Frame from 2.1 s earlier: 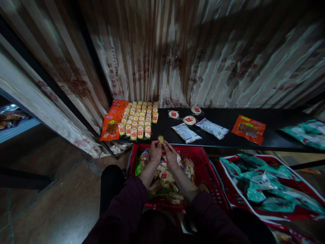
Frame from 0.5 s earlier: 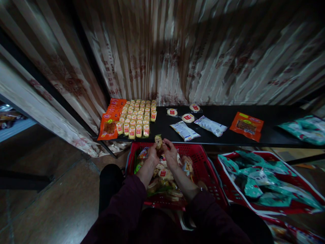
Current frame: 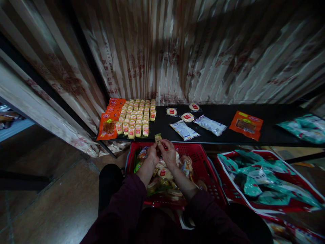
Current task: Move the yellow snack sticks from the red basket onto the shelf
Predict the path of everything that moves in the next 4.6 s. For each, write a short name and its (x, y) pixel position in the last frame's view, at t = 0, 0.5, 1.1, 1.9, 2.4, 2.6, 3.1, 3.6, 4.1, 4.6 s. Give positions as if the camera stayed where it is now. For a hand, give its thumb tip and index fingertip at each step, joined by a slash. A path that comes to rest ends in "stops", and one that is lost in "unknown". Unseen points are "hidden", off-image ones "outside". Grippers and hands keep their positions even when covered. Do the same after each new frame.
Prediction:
yellow wrapped snack with red label: (158, 140) (159, 140) (161, 139) (161, 136) (160, 131) (161, 129) (158, 123) (156, 121) (154, 119) (154, 119)
right hand: (161, 144)/(160, 141) (163, 145)/(161, 142) (162, 141)/(162, 140) (162, 139)/(162, 137) (161, 134)/(161, 132) (161, 132)/(161, 130) (159, 127)/(158, 124) (158, 125)/(157, 123) (156, 124)/(155, 122) (156, 124)/(155, 121)

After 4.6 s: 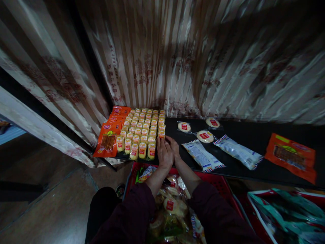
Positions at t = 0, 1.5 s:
right hand: (164, 142)/(163, 137) (164, 135)/(163, 130)

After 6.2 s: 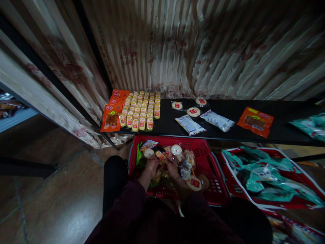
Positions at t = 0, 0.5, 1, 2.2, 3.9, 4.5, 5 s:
left hand: (160, 161)/(159, 156) (158, 157)/(155, 152) (157, 155)/(155, 151) (159, 154)/(158, 152) (156, 155)/(156, 155) (159, 158)/(157, 156) (163, 159)/(159, 156)

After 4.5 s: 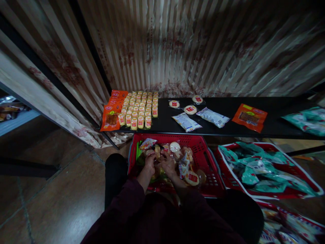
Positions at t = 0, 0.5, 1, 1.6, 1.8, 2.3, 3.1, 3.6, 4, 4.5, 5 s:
yellow wrapped snack with red label: (157, 151) (160, 150) (164, 149) (161, 138) (161, 134) (159, 128) (159, 121) (158, 118) (157, 117) stops
left hand: (158, 154)/(155, 153) (161, 155)/(158, 152) (162, 154)/(161, 149) (159, 144)/(159, 139) (158, 141)/(159, 137) (155, 134)/(158, 129) (155, 130)/(158, 124) (158, 129)/(159, 121) (160, 125)/(159, 118) (161, 122)/(160, 117) (160, 122)/(159, 117)
right hand: (162, 155)/(160, 152) (163, 153)/(161, 152) (168, 152)/(165, 149) (165, 142)/(162, 139) (164, 138)/(162, 136) (162, 131)/(161, 130) (161, 123)/(161, 123) (161, 121)/(160, 121) (159, 119)/(159, 119) stops

